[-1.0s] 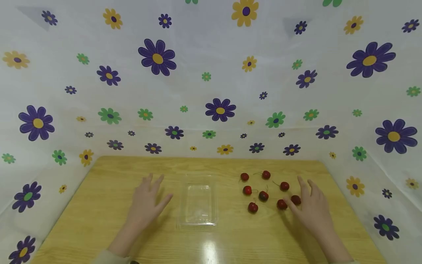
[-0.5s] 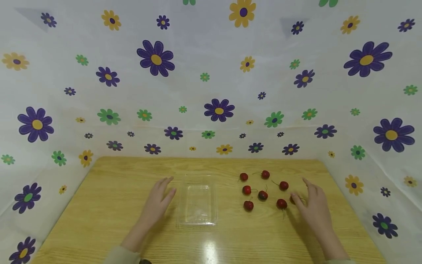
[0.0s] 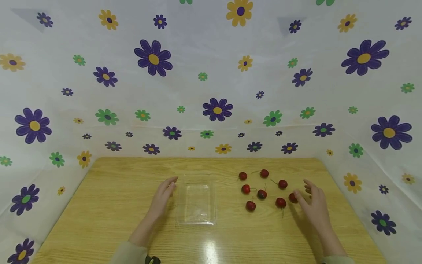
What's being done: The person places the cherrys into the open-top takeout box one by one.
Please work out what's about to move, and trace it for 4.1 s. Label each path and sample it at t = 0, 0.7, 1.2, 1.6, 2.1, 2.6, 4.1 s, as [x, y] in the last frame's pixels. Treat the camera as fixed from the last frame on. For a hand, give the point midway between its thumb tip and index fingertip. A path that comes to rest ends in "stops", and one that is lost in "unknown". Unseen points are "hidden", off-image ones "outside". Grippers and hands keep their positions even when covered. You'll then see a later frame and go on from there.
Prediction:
red cherry: [293, 198] [293, 198] [293, 198] [294, 197] [295, 197] [295, 197] [284, 188]
left hand: [178, 178] [179, 182] [183, 187] stops
right hand: [299, 184] [303, 187] [296, 191] [292, 194] [292, 194] [293, 193] [282, 186]

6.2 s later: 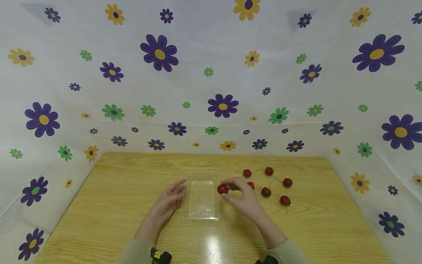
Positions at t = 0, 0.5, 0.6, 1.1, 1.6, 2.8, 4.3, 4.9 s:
red cherry: [223, 189] [209, 196] [207, 198] [202, 203] [201, 206] [204, 211] stops
right hand: [222, 187] [208, 194] [207, 195] [202, 200] [202, 203] [202, 201] [241, 181] [258, 176]

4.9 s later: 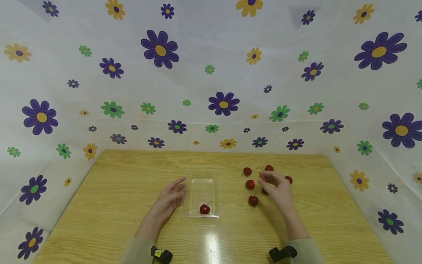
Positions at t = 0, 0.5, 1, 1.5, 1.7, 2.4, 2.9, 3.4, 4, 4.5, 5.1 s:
red cherry: [288, 180] [288, 180] [288, 180] [288, 180] [288, 180] [288, 180] [288, 180] [287, 180] [288, 180] [287, 180] [280, 176]
right hand: [258, 175] [270, 174] [282, 174] [290, 174] [292, 175] [291, 175] [287, 176] [285, 178] [286, 177] [286, 177] [278, 173]

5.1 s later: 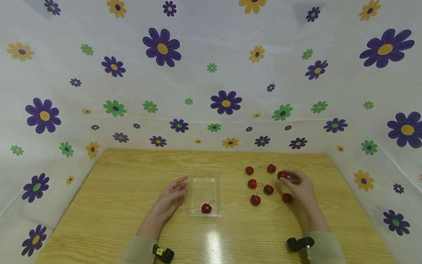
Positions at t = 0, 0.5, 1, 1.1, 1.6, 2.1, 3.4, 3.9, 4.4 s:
red cherry: [282, 175] [271, 173] [256, 174] [253, 174] [236, 178] [221, 184] [207, 200] [207, 200] [208, 192]
right hand: [281, 172] [270, 170] [255, 172] [252, 172] [236, 176] [220, 181] [208, 198] stops

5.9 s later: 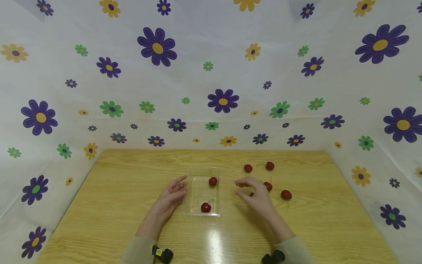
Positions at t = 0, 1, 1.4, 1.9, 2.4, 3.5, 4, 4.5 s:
right hand: [235, 185] [262, 181] [271, 181] [279, 183] [285, 186] [284, 191] [284, 191] [281, 189]

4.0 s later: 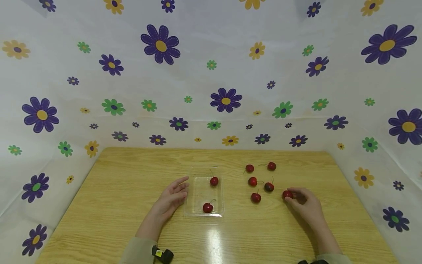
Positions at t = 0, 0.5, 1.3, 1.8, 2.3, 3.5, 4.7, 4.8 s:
red cherry: [288, 195] [285, 193] [269, 188] [257, 185] [245, 184] [221, 186] [204, 201] [203, 201]
right hand: [285, 192] [283, 190] [268, 185] [255, 183] [244, 181] [220, 183] [203, 198] [204, 199]

